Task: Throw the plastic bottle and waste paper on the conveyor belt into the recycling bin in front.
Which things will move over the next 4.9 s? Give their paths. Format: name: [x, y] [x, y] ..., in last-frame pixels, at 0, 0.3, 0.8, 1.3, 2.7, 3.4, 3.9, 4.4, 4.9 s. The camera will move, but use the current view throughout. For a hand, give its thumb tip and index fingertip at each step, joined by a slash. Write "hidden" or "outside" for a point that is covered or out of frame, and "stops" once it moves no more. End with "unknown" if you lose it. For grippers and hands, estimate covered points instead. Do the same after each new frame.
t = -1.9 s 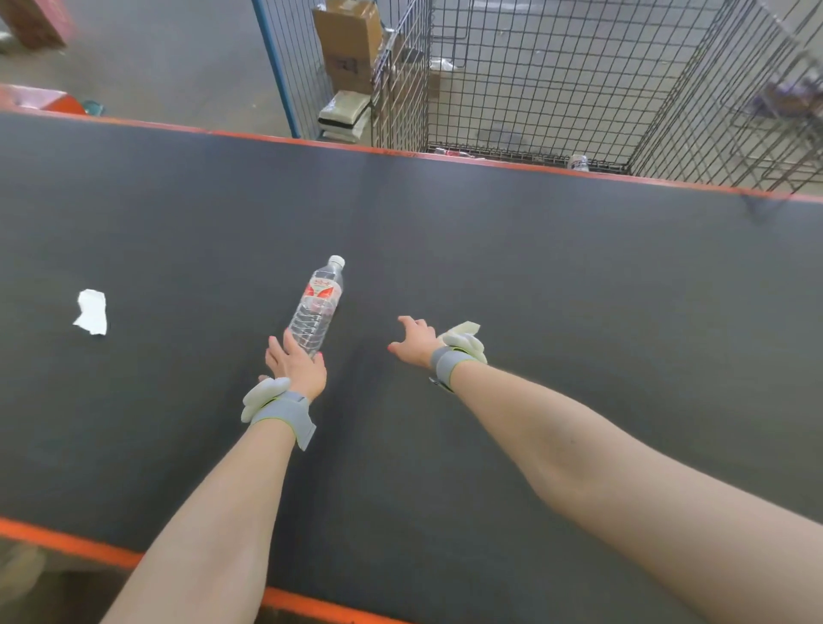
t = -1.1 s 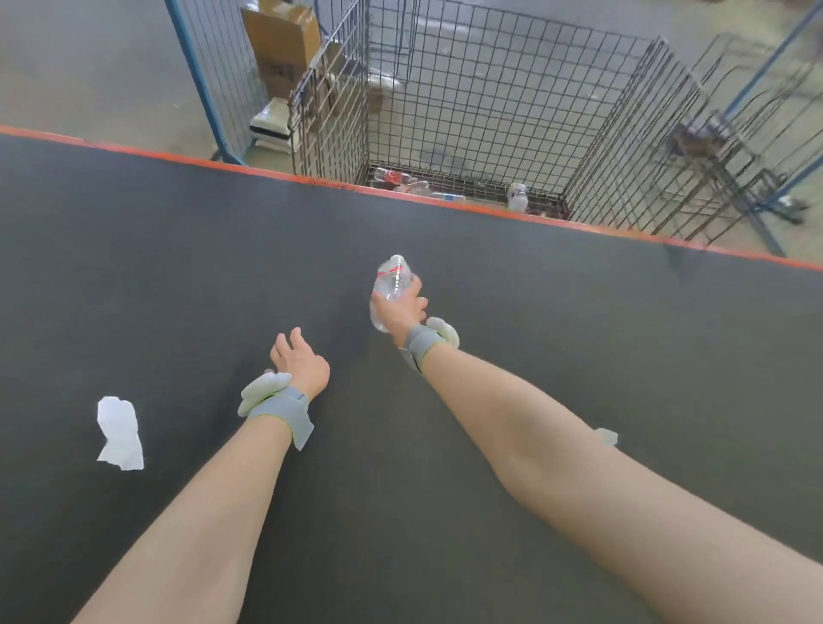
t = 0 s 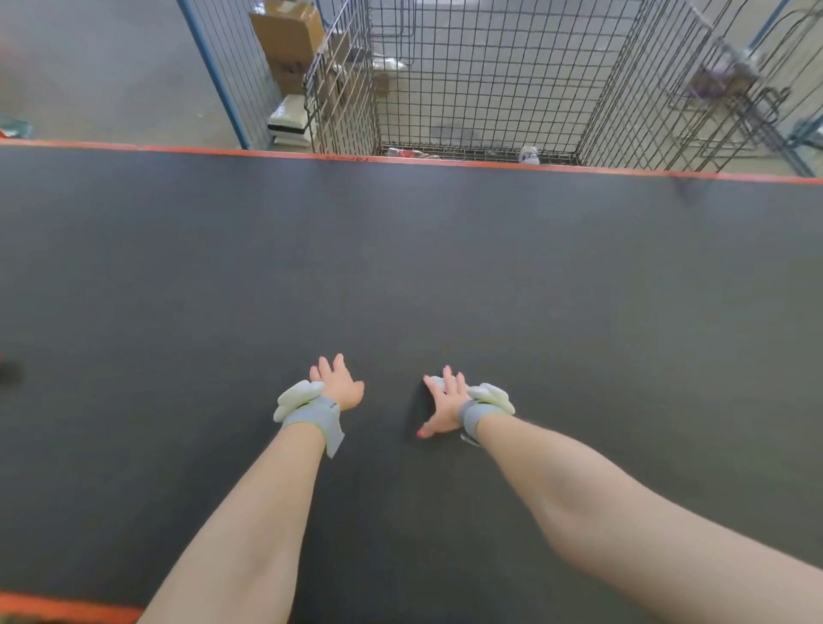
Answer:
left hand: [356, 381]/[332, 353] [353, 393]/[328, 361] [317, 422]/[289, 385] [262, 391]/[227, 346] [438, 214]/[408, 193] [412, 411]/[395, 373] [367, 422]/[346, 382] [331, 428]/[308, 390] [305, 428]/[278, 389]
right hand: [419, 431]/[430, 373] [445, 403]/[457, 347] [421, 442]/[428, 392] [399, 412]/[401, 360] [449, 203]/[479, 190] [460, 426]/[478, 371] [431, 437]/[449, 388] [415, 435]/[431, 388] [402, 422]/[412, 375]

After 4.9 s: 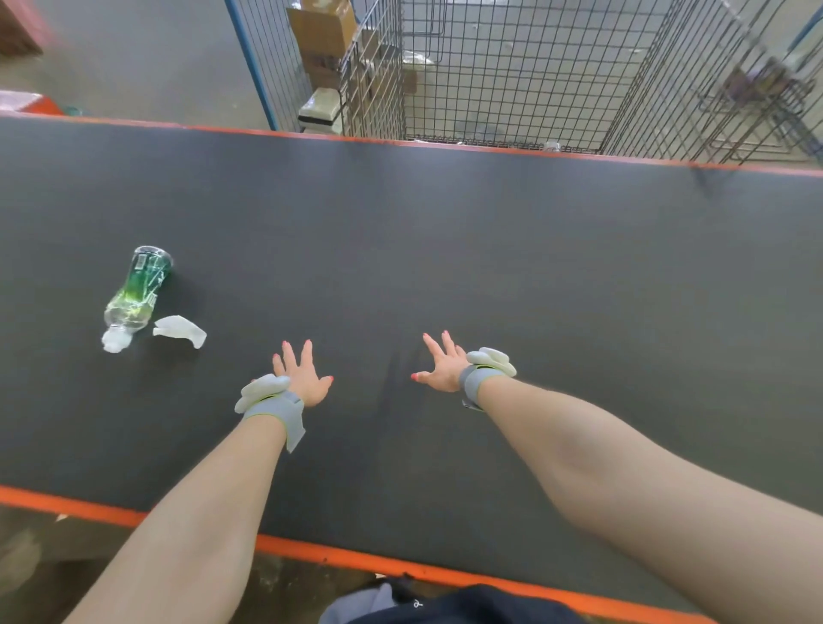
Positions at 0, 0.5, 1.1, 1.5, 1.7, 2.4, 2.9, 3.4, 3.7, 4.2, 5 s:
green-labelled tea bottle: [138, 296] [138, 296] [342, 195] [459, 110] [463, 59] hidden hidden hidden hidden hidden hidden
capless clear bottle with red-white label: hidden hidden hidden hidden hidden hidden [112, 277] [112, 277] [112, 277] [271, 313] [436, 107]
left hand: [327, 377]/[304, 342] [290, 371]/[260, 335] [394, 326]/[354, 293] [455, 206]/[417, 200] [481, 104]/[425, 124] [417, 276]/[387, 257] [369, 370]/[340, 346] [328, 352]/[305, 329] [274, 360]/[245, 334] [245, 358]/[230, 336] [376, 231]/[363, 210]
right hand: [416, 376]/[427, 336] [379, 368]/[390, 328] [404, 317]/[421, 288] [478, 221]/[497, 224] [483, 151]/[500, 159] [445, 270]/[468, 255] [434, 405]/[431, 364] [402, 356]/[406, 314] [364, 374]/[379, 337] [298, 347]/[331, 314] [424, 156]/[465, 149]

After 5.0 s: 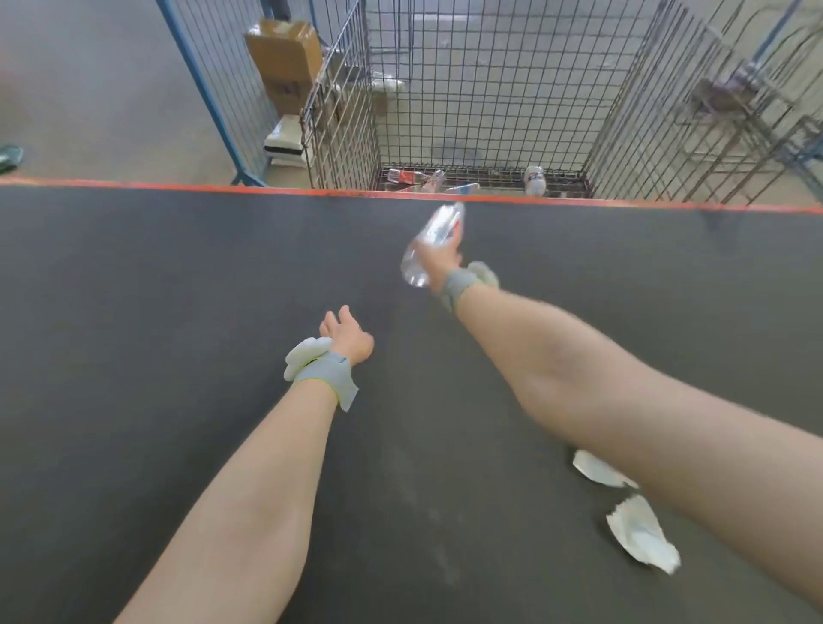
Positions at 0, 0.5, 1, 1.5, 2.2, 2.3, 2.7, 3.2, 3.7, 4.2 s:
clear bottle with white cap and red-white label: hidden [18, 456] [18, 456] [18, 456] [407, 417] [439, 379] [463, 161] hidden hidden hidden
left hand: [357, 335]/[339, 306] [388, 362]/[367, 329] [352, 520]/[330, 473] [299, 500]/[270, 452] [419, 404]/[385, 394] [442, 365]/[414, 363] [478, 186]/[433, 190] [433, 382]/[396, 351] [381, 523]/[353, 471] [264, 493]/[231, 452]
right hand: [411, 240]/[459, 224] [430, 329]/[456, 296] [471, 500]/[486, 446] [411, 512]/[419, 448] [475, 440]/[483, 388] [484, 401]/[494, 359] [469, 241]/[490, 217] [467, 385]/[485, 351] [472, 523]/[488, 464] [378, 497]/[398, 435]

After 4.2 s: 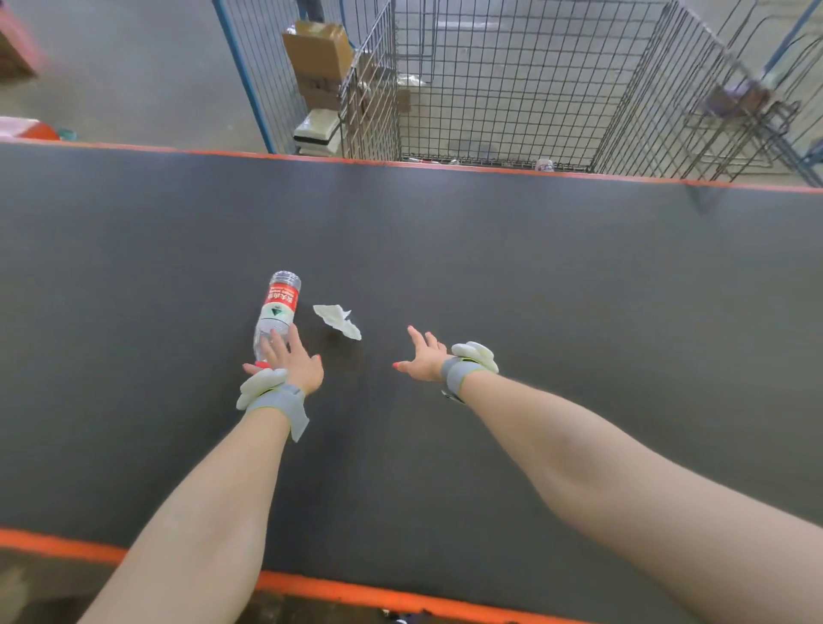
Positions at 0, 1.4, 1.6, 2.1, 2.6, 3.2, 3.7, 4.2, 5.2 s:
water bottle with red cap and red label: [276, 315] [592, 242] [671, 255] [671, 255] hidden hidden hidden hidden hidden
clear bottle with blue label: hidden hidden hidden hidden [218, 274] [218, 274] [218, 274] [381, 287] hidden
left hand: [312, 355]/[287, 325] [420, 267]/[427, 251] [457, 273]/[459, 257] [456, 291]/[447, 266] [415, 367]/[400, 336] [383, 373]/[353, 335] [294, 364]/[263, 335] [327, 357]/[313, 325] [395, 327]/[381, 296]
right hand: [397, 365]/[414, 327] [538, 243]/[565, 220] [582, 254]/[612, 238] [524, 292]/[549, 274] [474, 385]/[487, 356] [449, 375]/[461, 337] [373, 363]/[388, 328] [382, 352]/[408, 315] [426, 298]/[451, 269]

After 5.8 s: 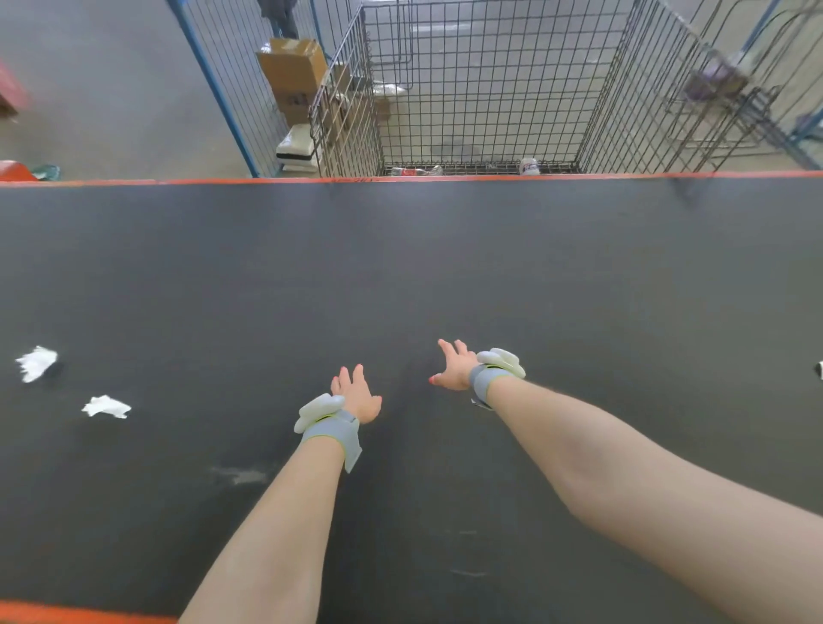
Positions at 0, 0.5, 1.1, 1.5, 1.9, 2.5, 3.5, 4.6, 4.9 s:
water bottle with green cap and green-white label: hidden hidden hidden hidden hidden outside outside [163, 393] [222, 383]
left hand: [374, 393]/[352, 363] [335, 421]/[310, 389] [321, 450]/[291, 398] [318, 437]/[288, 391] [283, 426]/[246, 397] [258, 484]/[265, 451] [230, 435]/[209, 419] [233, 424]/[192, 393] [283, 409]/[249, 402]
right hand: [434, 378]/[445, 340] [409, 420]/[419, 377] [377, 450]/[366, 393] [363, 419]/[363, 378] [367, 395]/[376, 354] [338, 426]/[330, 377] [343, 414]/[341, 389] [341, 421]/[328, 381] [361, 406]/[349, 365]

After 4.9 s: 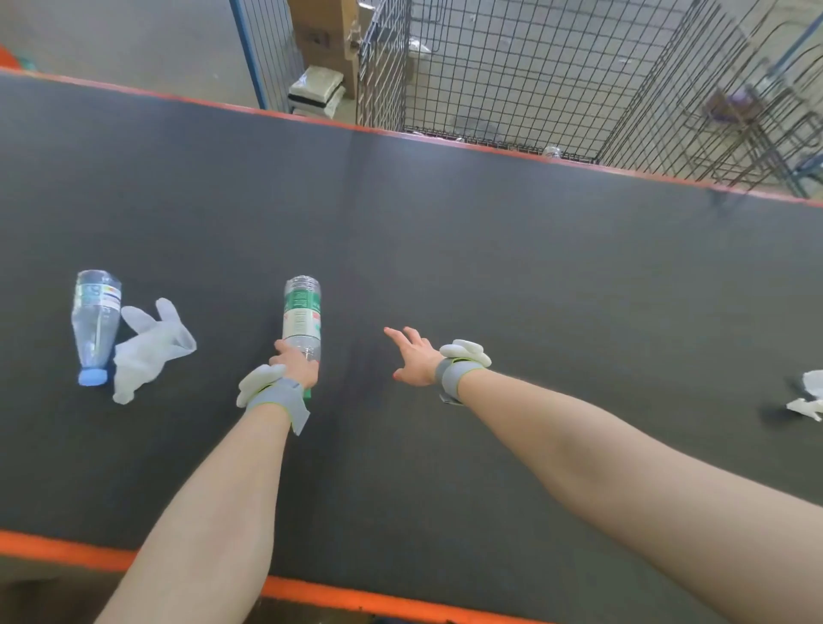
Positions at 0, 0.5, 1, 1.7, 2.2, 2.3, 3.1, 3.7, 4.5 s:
water bottle with green cap and green-white label: [302, 325] [314, 266] [293, 291] [441, 221] [492, 102] [496, 112] hidden hidden hidden
blue-tinted bottle with blue cap: [95, 325] [95, 325] [371, 367] [517, 222] [537, 86] [565, 142] stops
crushed clear bottle with white cap: hidden hidden hidden hidden hidden hidden [289, 335] [289, 335] [513, 179]
left hand: [315, 364]/[278, 352] [313, 308]/[275, 285] [294, 333]/[256, 309] [438, 249]/[406, 238] [500, 127]/[454, 126] [486, 163]/[446, 154] [458, 359]/[430, 326] [400, 367]/[379, 331] [455, 240]/[436, 211]
right hand: [399, 372]/[389, 328] [382, 378]/[378, 334] [328, 405]/[366, 342] [485, 277]/[507, 250] [497, 107]/[513, 116] [490, 136]/[509, 139] [520, 367]/[536, 339] [454, 387]/[477, 337] [494, 202]/[513, 189]

